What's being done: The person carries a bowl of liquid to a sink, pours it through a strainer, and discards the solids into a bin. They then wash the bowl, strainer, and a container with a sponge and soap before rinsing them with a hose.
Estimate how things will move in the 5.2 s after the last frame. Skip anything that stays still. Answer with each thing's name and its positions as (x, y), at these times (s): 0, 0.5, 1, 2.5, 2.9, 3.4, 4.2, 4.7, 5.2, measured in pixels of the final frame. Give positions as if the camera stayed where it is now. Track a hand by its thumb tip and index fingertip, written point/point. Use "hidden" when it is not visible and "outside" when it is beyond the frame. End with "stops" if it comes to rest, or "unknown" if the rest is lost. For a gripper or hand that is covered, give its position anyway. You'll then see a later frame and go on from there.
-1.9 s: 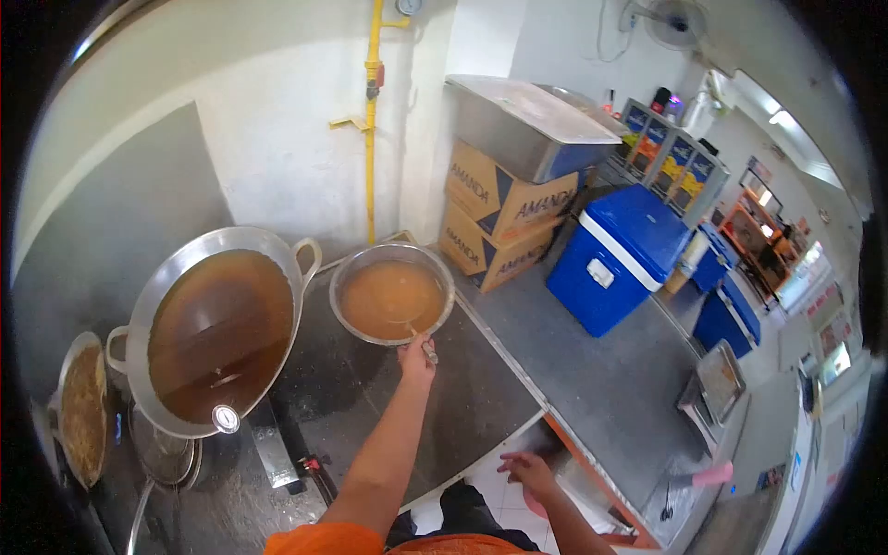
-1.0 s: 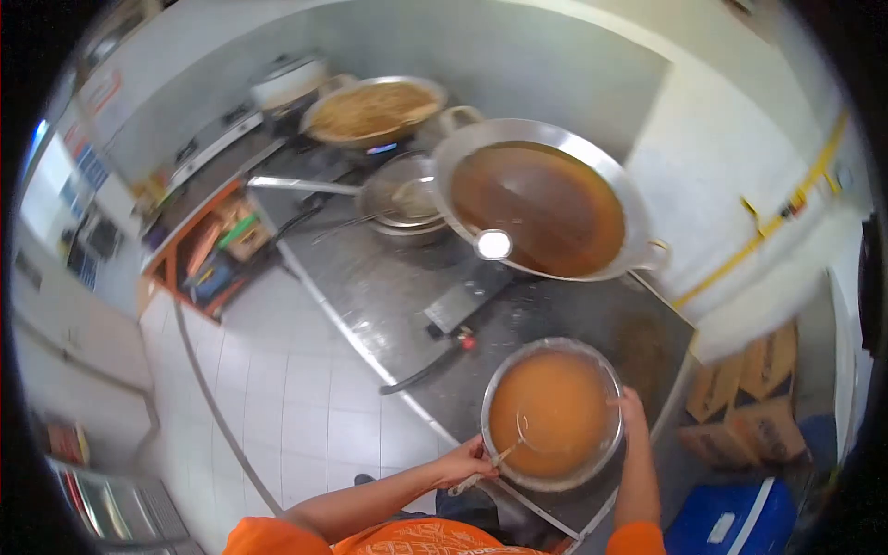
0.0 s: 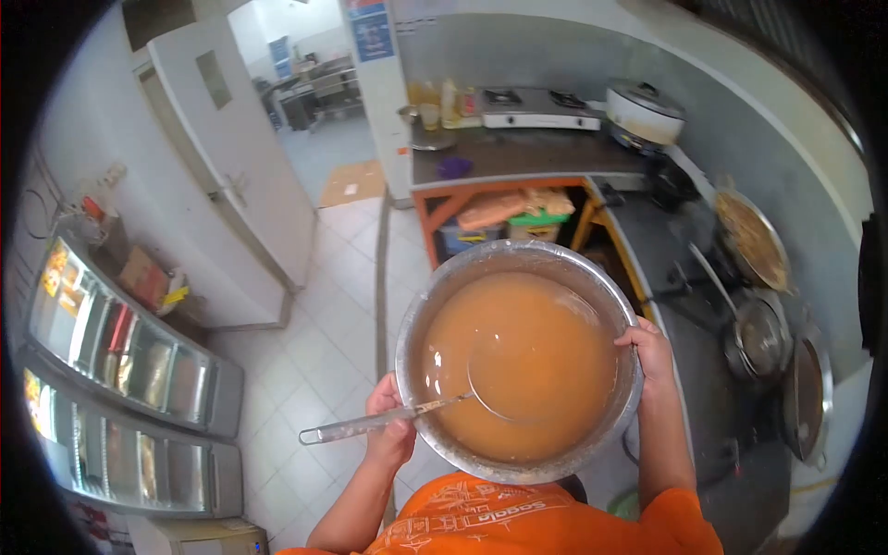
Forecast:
large steel bowl: (519, 361) (331, 173) (305, 115) (316, 57) (320, 59) (326, 60) stops
long-handled metal strainer: (486, 391) (310, 194) (293, 126) (308, 71) (316, 65) (322, 63) stops
left hand: (403, 423)/(415, 387) (261, 197)/(278, 201) (264, 125)/(273, 129) (296, 69)/(297, 71) (306, 65)/(306, 68) (314, 65)/(315, 66) (318, 69)/(319, 69) stops
right hand: (621, 340)/(613, 321) (402, 158)/(399, 154) (346, 104)/(346, 102) (330, 55)/(329, 55) stops

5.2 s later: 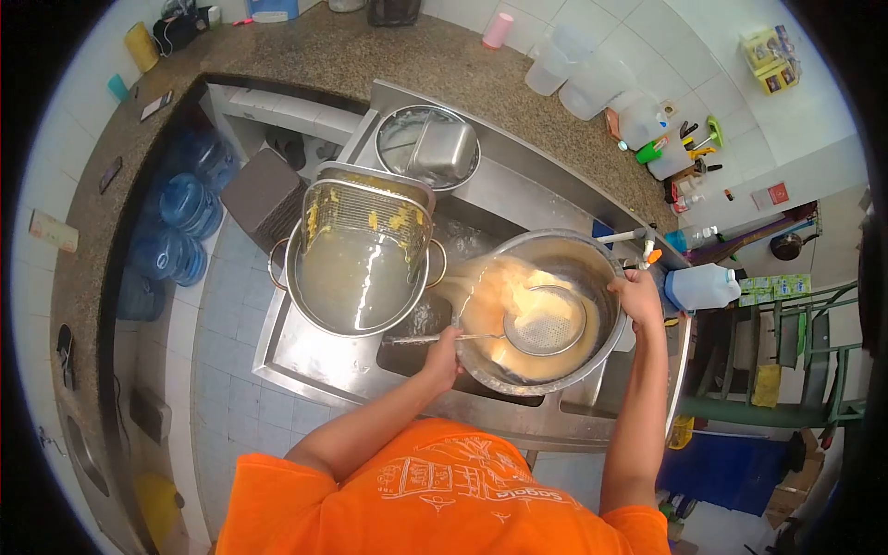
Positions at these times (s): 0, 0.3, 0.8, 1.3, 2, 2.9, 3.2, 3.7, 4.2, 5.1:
large steel bowl: (540, 312) (551, 321) (577, 366) (607, 394) (580, 392) (583, 393) (583, 391) (580, 392) (569, 381) outside
long-handled metal strainer: (520, 327) (529, 333) (556, 374) (592, 404) (594, 409) (584, 425) (596, 407) (577, 427) (555, 417) outside
left hand: (459, 328)/(467, 336) (468, 330)/(478, 341) (526, 412)/(530, 383) (562, 435)/(564, 426) (528, 407)/(532, 402) (537, 410)/(536, 409) (534, 409)/(526, 407) (536, 413)/(532, 411) (527, 414)/(524, 410) outside
right hand: (613, 286)/(611, 288) (624, 302)/(625, 306) (623, 357)/(623, 358) (584, 457)/(582, 452) (617, 453)/(615, 445) (617, 462)/(614, 458) (616, 448)/(614, 444) (609, 462)/(608, 457) (602, 461)/(598, 455) outside

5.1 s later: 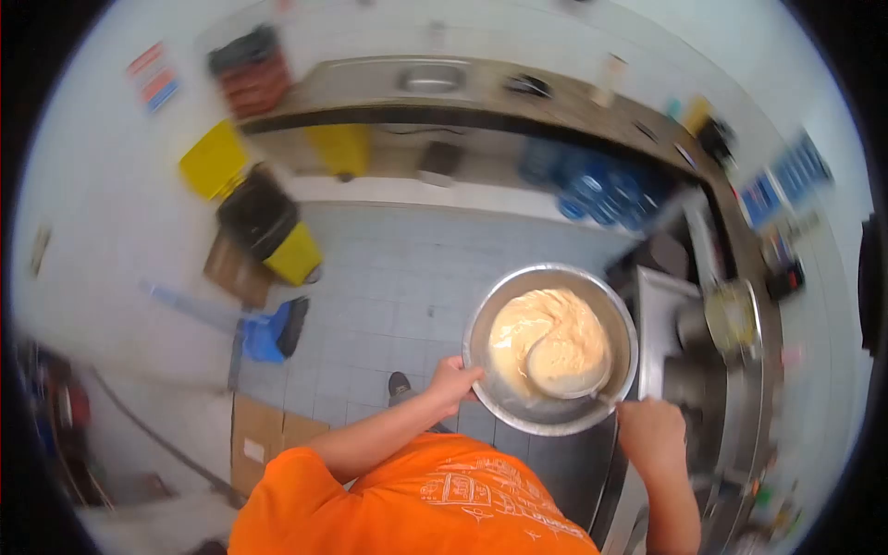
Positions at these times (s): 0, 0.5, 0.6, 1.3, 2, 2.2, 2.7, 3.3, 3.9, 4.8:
large steel bowl: (551, 348) (298, 251) (273, 242) (223, 207) (234, 178) (234, 171) (222, 175) (234, 213) (456, 307) (653, 479)
long-handled metal strainer: (576, 375) (284, 237) (250, 242) (229, 202) (241, 178) (238, 175) (231, 186) (695, 454) stops
left hand: (481, 370)/(483, 365) (263, 289)/(265, 286) (246, 276)/(248, 274) (211, 217)/(210, 221) (219, 187)/(218, 187) (217, 182)/(217, 181) (205, 191)/(204, 189) (216, 245)/(216, 245) (383, 321)/(390, 326) (652, 474)/(655, 472)
right hand: (630, 419)/(624, 414) (313, 237)/(321, 239) (276, 226)/(285, 229) (239, 206)/(241, 211) (250, 181)/(245, 185) (249, 176)/(244, 182) (243, 195)/(241, 199) (263, 226)/(271, 231) (443, 493)/(446, 488) outside

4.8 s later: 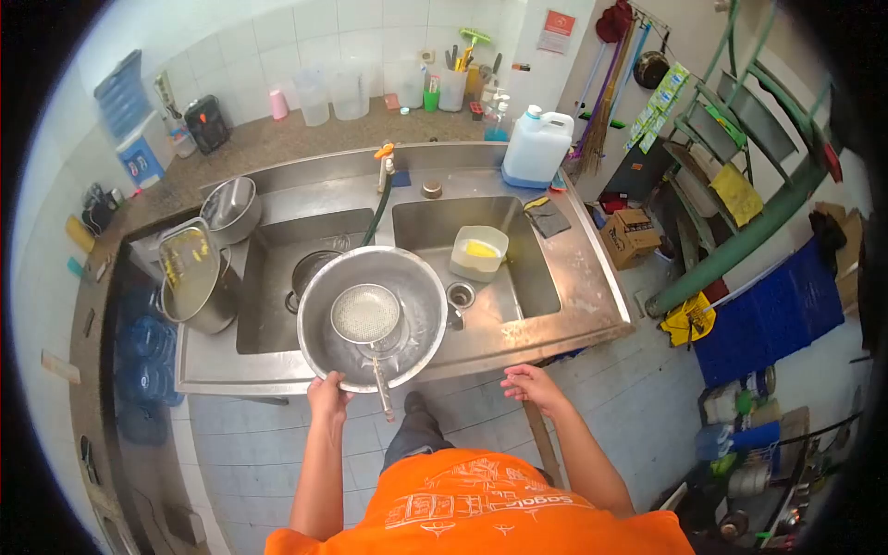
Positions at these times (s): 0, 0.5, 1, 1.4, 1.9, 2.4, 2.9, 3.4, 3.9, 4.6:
large steel bowl: (372, 318) (366, 306) (336, 265) stops
metal spoon and fork: hidden hidden (443, 311) (443, 311) (443, 311) (439, 331) (456, 308) (445, 277) (421, 274) (440, 305)
yellow rectangular sponge: (480, 248) (480, 248) (498, 235) (503, 208) (472, 254) (477, 255) (451, 285) (458, 303) (477, 251) (477, 251)
crumpled yellow scouring cloth: hidden (474, 258) (474, 258) (474, 258) (470, 267) (473, 258) (448, 287) (459, 303) (476, 221) (476, 221)
dark green tap hose: (377, 212) (377, 212) (377, 212) (377, 212) (377, 212) (377, 212) (377, 212) (377, 212) (380, 209) (412, 231)
left hand: (340, 374)/(338, 369) (350, 336)/(348, 338) (356, 341)/(342, 366) (354, 332)/(333, 355) (345, 311)/(355, 311) (436, 321)/(437, 329) (460, 295)/(464, 296) (439, 262)/(445, 264) (414, 259)/(424, 269) (424, 295)/(434, 287)
right hand: (511, 377)/(507, 374) (491, 291)/(489, 288) (508, 230)/(495, 244) (501, 210)/(502, 212) (480, 266)/(479, 256) (472, 249)/(472, 249) (449, 276)/(454, 274) (460, 286)/(461, 285) (387, 208)/(393, 200) (401, 225)/(406, 232)

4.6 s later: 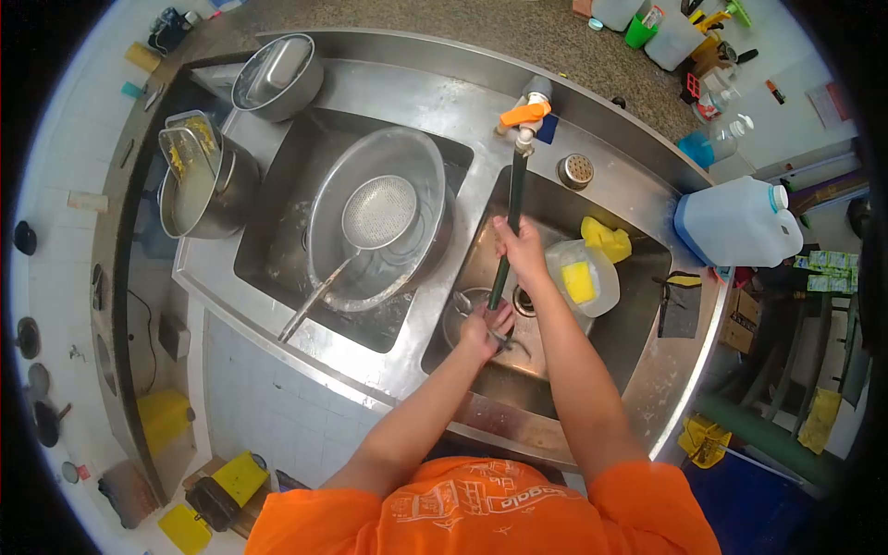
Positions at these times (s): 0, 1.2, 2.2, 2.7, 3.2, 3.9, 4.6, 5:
small steel bowl: (472, 319) (472, 319) (472, 319) (483, 323) (508, 333) (564, 340) (623, 292) (665, 102)
metal spoon and fork: (491, 330) (498, 323) (510, 303) (472, 286) (488, 297) (497, 313) (586, 291) (650, 110)
dark green tap hose: (511, 229) (507, 211) stops
left hand: (481, 305)/(500, 301) (492, 279)/(509, 284) (522, 287)/(518, 289) (481, 293)/(472, 285) (500, 305)/(494, 303) (523, 298)/(524, 304) (624, 341)/(626, 299) (588, 268)/(583, 260)
right hand: (497, 217)/(499, 229) (504, 286)/(512, 278) (511, 317)/(513, 311) (491, 338)/(493, 331) (500, 348)/(500, 347) (619, 338)/(599, 339) (620, 351)/(621, 347) (678, 145)/(680, 145)

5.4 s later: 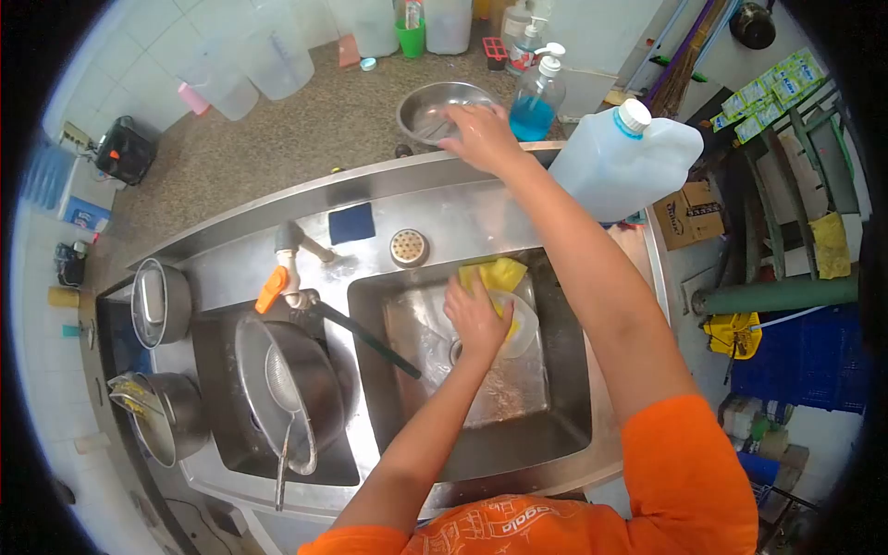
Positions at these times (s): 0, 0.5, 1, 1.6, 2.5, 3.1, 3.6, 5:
crumpled yellow scouring cloth: (494, 275) (510, 311) (445, 346) (412, 396) (418, 399) (413, 397) (408, 394) hidden
translucent plastic tub: (511, 326) (511, 326) (455, 363) (420, 383) (425, 387) (419, 384) (427, 387) (427, 387)
large plastic jug of blue soap: (626, 164) (626, 164) (626, 164) (611, 168) (618, 164) (668, 251) (624, 415) (558, 413)
white jug cap: (634, 114) (634, 114) (634, 114) (630, 114) (695, 115) (803, 252) (622, 439) hidden
left hand: (507, 298)/(479, 274) (504, 322)/(492, 314) (455, 346)/(429, 335) (436, 369)/(432, 366) (443, 387)/(434, 378) (446, 393)/(420, 367) (411, 422)/(384, 407) (343, 503)/(336, 493)
right hand: (450, 140)/(446, 121) (548, 297)/(554, 282) (482, 374)/(480, 370) (643, 95)/(665, 99) (678, 111)/(681, 106) (787, 236)/(777, 227) (620, 453)/(625, 447) (444, 436)/(451, 424)

